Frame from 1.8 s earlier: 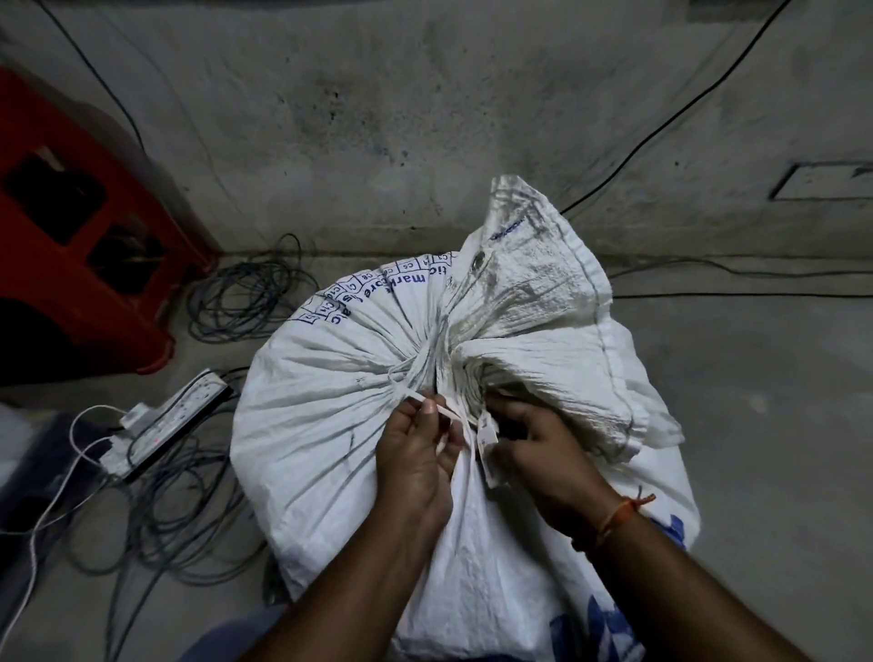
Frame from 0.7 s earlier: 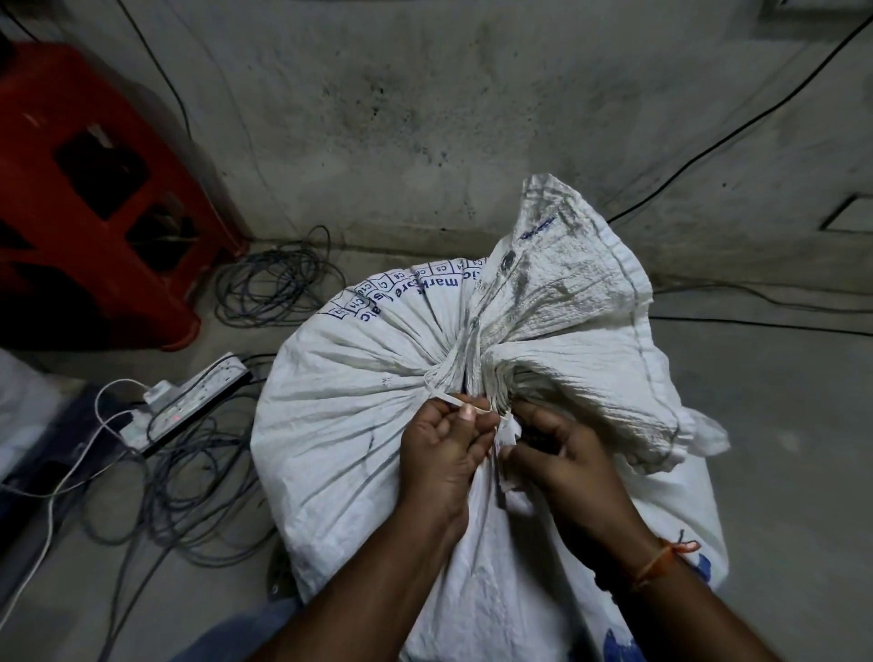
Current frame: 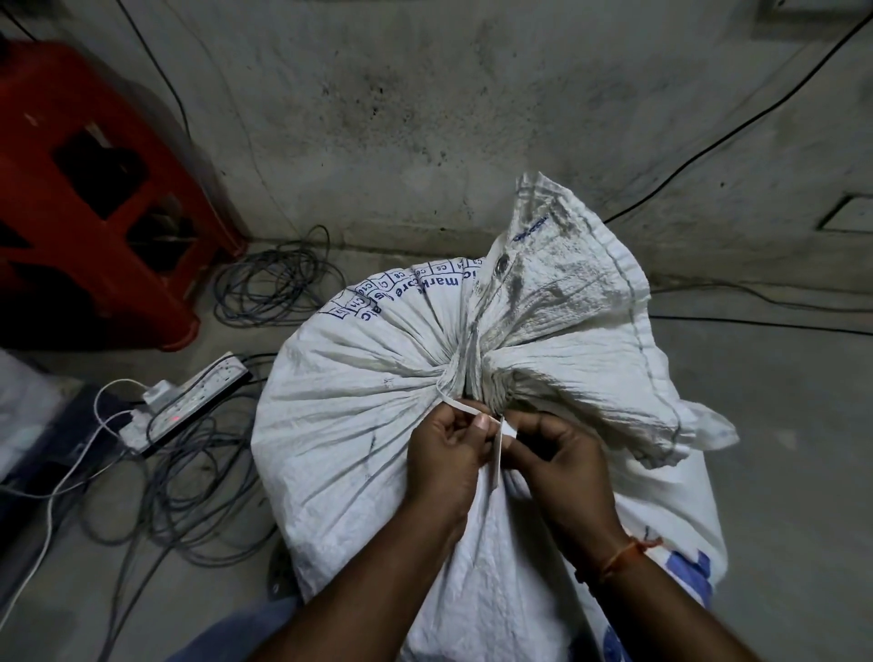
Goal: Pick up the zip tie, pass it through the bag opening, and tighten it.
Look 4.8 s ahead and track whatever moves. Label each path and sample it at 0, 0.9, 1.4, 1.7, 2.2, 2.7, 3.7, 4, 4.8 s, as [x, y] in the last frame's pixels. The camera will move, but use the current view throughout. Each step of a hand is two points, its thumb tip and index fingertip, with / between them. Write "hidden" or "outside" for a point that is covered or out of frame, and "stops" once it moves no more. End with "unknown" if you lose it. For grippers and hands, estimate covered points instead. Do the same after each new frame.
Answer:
white plastic zip tie with tag: [499, 424] [480, 414] [467, 400] [473, 398] [473, 399] [472, 409] [477, 403] stops
left hand: [485, 421]/[491, 415] [467, 410]/[463, 414] [455, 393]/[448, 396] [458, 389]/[451, 393] [461, 388]/[454, 390] [461, 389]/[456, 391] [465, 397]/[463, 400] [464, 393]/[462, 398] [469, 397]/[469, 403]
right hand: [495, 437]/[500, 414] [511, 439]/[499, 428] [515, 457]/[497, 428] [485, 452]/[466, 435] [491, 419]/[500, 434] [470, 413]/[492, 421] [471, 414]/[494, 404] [475, 415]/[471, 383] [465, 410]/[491, 407]

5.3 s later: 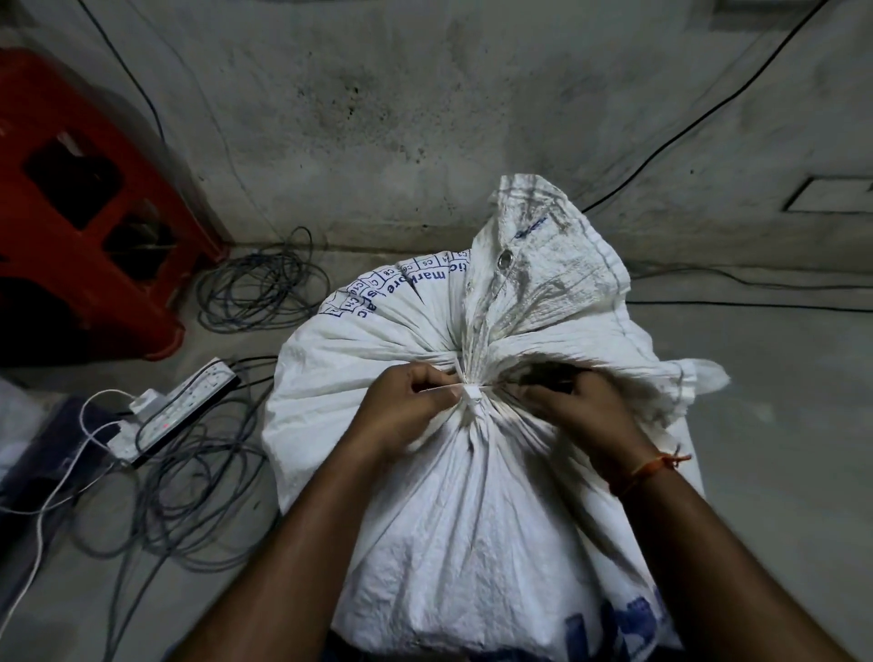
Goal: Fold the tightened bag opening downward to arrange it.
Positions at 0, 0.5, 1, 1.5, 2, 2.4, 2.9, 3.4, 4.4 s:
white woven sack with blue print: [483, 437] [496, 427] [503, 428] [510, 451] [520, 462] [508, 465] [502, 463] [485, 461] [480, 454]
white plastic zip tie with tag: [472, 392] [491, 394] stops
left hand: [464, 391]/[459, 396] [562, 302]/[466, 244] [514, 247]/[494, 223] [490, 229]/[493, 231] [512, 194]/[558, 245] [506, 320]/[386, 203] [486, 270]/[488, 302] [475, 302]/[431, 302] [409, 454]/[448, 354]
right hand: [517, 385]/[512, 384] [568, 305]/[538, 300] [576, 225]/[558, 219] [536, 232]/[524, 239] [509, 361]/[541, 197] [480, 289]/[571, 306] [498, 214]/[520, 251] [480, 309]/[512, 350] [512, 453]/[516, 359]

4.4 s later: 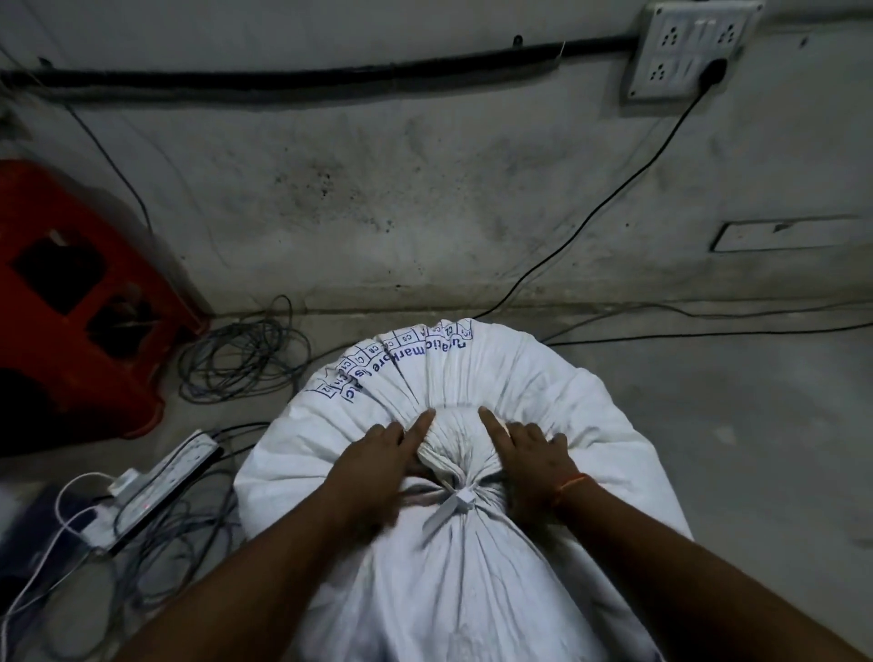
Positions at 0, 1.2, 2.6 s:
white woven sack with blue print: [461, 498] outside outside
left hand: [396, 506]/[425, 407] outside outside
right hand: [492, 494]/[487, 406] outside outside

